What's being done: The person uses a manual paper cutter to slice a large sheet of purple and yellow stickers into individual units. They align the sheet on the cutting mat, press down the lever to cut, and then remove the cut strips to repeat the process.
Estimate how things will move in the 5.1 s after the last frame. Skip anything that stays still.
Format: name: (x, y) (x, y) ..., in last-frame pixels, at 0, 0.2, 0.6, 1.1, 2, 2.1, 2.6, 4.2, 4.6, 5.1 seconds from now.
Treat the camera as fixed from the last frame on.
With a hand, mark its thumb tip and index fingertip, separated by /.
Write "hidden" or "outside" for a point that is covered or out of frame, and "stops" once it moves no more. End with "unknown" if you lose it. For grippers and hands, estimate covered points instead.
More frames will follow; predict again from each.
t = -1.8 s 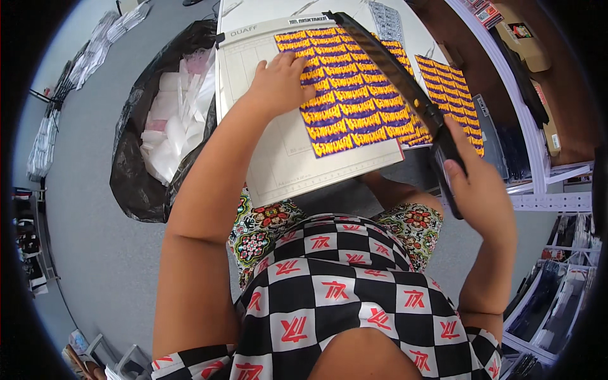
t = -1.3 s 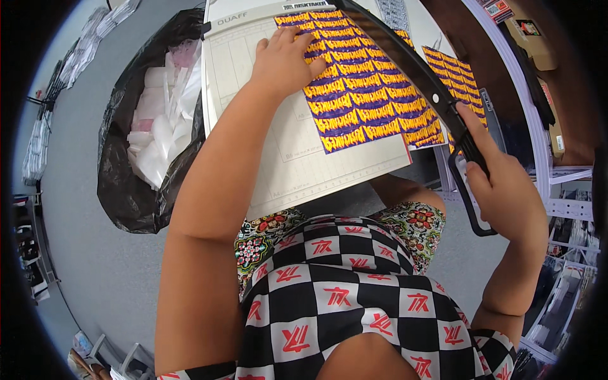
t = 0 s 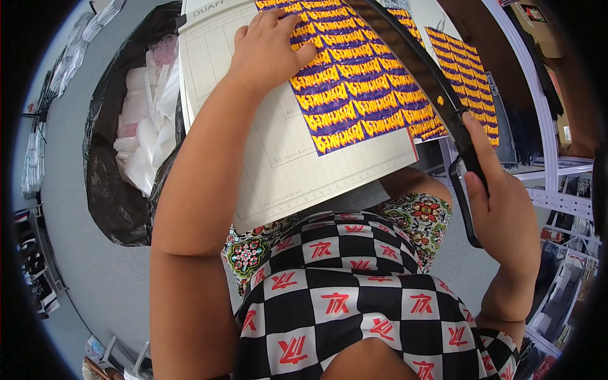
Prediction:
black paper cutter lever: (447, 104) (441, 111) (435, 117) (432, 119) (427, 123) (428, 124) (423, 123) (419, 117) (420, 120) (428, 119)
purple and yellow sticker sheet: (350, 72) (351, 74) (349, 77) (350, 79) (349, 83) (350, 84) (348, 85) (339, 71) stops
left hand: (307, 45)/(293, 16) (303, 45)/(292, 17) (303, 46)/(291, 17) (301, 47)/(292, 19) (302, 47)/(289, 20) (301, 46)/(290, 19) (298, 46)/(288, 19) (385, 110)/(368, 59) stops
right hand: (478, 180)/(470, 122) (469, 184)/(463, 125) (456, 185)/(452, 136) (447, 186)/(449, 135) (438, 188)/(442, 141) (437, 188)/(441, 141) (435, 187)/(436, 143) (432, 180)/(434, 135) (430, 180)/(431, 136) (443, 180)/(442, 133)

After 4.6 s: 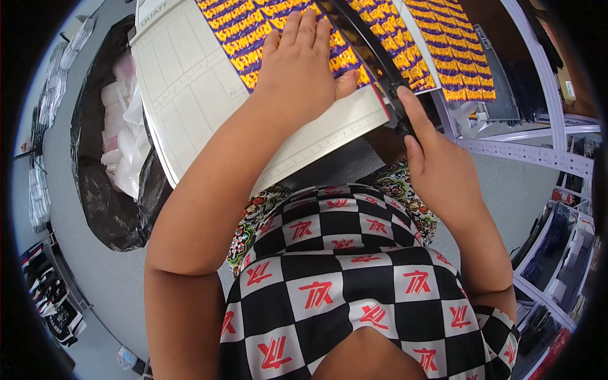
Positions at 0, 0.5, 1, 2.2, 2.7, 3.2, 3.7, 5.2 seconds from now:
black paper cutter lever: (387, 74) (393, 71) outside (410, 22) (410, 28) (412, 24) (410, 33) (396, 64)
purple and yellow sticker sheet: (290, 40) (286, 39) (295, 39) (337, 21) (337, 23) hidden hidden (332, 30)
left hand: (351, 69)/(321, 19) (350, 71)/(321, 21) (270, 34)/(259, 7) (285, 2)/outside (285, 1)/outside unknown
right hand: (411, 142)/(403, 91) (424, 141)/(412, 84) (510, 65)/outside (485, 111)/(455, 33) (479, 117)/(451, 40) (483, 111)/(455, 35) (473, 121)/(446, 47) (426, 137)/(418, 80)

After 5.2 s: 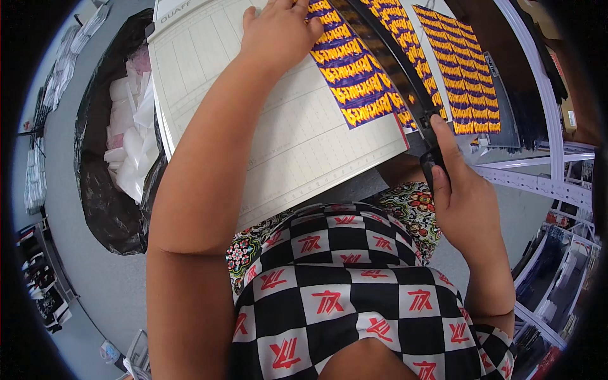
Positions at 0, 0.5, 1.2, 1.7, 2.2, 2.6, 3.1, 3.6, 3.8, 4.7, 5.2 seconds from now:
black paper cutter lever: (419, 99) (415, 102) (412, 101) (411, 103) (411, 105) (410, 104) (411, 96) (408, 100) (409, 95) (443, 89) (443, 89)
purple and yellow sticker sheet: (357, 53) (356, 55) (351, 56) (350, 56) (349, 57) (348, 57) (344, 54) (341, 55) (340, 54) (368, 64) hidden
purple and yellow sticker sheet: (462, 68) (462, 68) (462, 68) (462, 68) (462, 68) (462, 68) (462, 68) (462, 68) (462, 68) (460, 71) (491, 73)
left hand: (313, 17)/outside (313, 17)/outside (368, 85)/(338, 31) unknown
right hand: (438, 170)/(439, 118) (433, 170)/(433, 120) (428, 168)/(428, 119) (430, 169)/(426, 124) (426, 170)/(423, 124) (422, 169)/(422, 122) (430, 165)/(427, 117) (425, 166)/(422, 120) (426, 165)/(424, 117) (477, 122)/(468, 91) (521, 123)/(518, 112)

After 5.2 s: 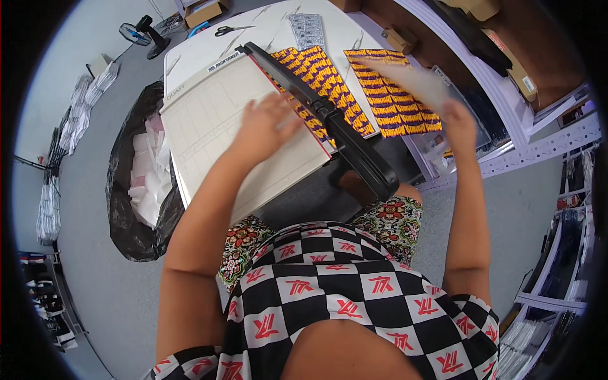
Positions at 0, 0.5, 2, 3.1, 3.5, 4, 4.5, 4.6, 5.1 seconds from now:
black paper cutter lever: (323, 108) (323, 108) (315, 96) (325, 114) (329, 119) (329, 124) (330, 125) stops
purple and yellow sticker sheet: (409, 80) (234, 159) (281, 102) (282, 111) stops
left hand: (294, 122)/(290, 105) (121, 165)/(122, 153) (248, 107)/(239, 87) (243, 110)/(235, 89) stops
right hand: (445, 107)/(443, 99) (281, 196)/(261, 187) (369, 133)/(344, 92) (368, 162)/(348, 121) (365, 168)/(349, 130) (360, 171)/(347, 130) (361, 171)/(348, 134) (360, 172)/(349, 135) (356, 173)/(347, 136)

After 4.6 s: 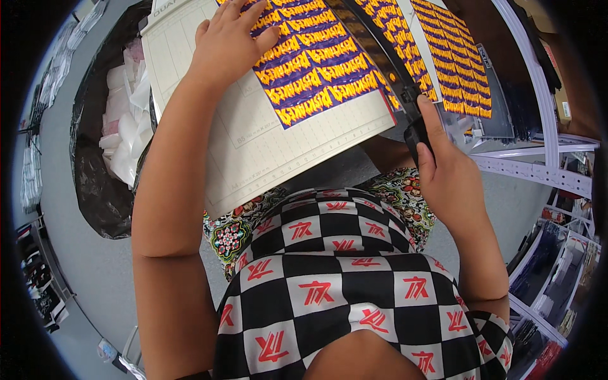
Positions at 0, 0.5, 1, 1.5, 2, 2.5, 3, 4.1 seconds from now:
black paper cutter lever: (402, 81) (398, 85) (392, 75) (392, 77) (405, 66) (442, 1) (429, 17) (422, 41)
purple and yellow sticker sheet: (315, 47) (315, 45) (297, 32) (295, 33) (294, 33) (319, 47) (344, 17) hidden
left hand: (273, 27)/(259, 1) (269, 29)/(259, 3) (359, 66)/(333, 19) unknown
right hand: (424, 149)/(425, 101) (416, 148)/(420, 101) (414, 144)/(415, 96) (412, 140)/(414, 95) (430, 140)/(428, 89) (510, 73)/outside (492, 79)/(450, 5) (466, 100)/(447, 33)

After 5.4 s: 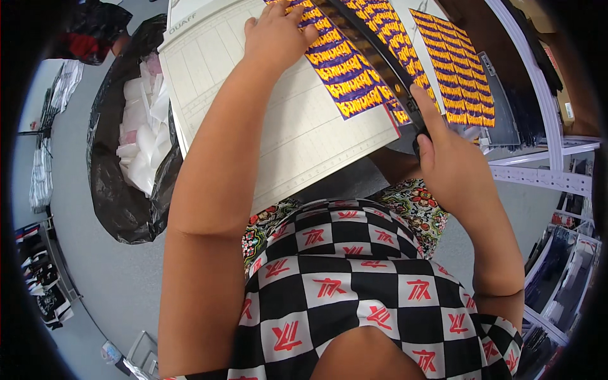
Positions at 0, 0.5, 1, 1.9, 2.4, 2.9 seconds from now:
black paper cutter lever: (404, 86) (398, 88) (392, 90) (386, 84) stops
purple and yellow sticker sheet: (351, 49) (349, 53) (345, 52) (338, 51) (334, 51) (329, 47)
right hand: (428, 141)/(419, 92) (421, 143)/(415, 95) (415, 146)/(410, 98) (408, 143)/(408, 98) stops

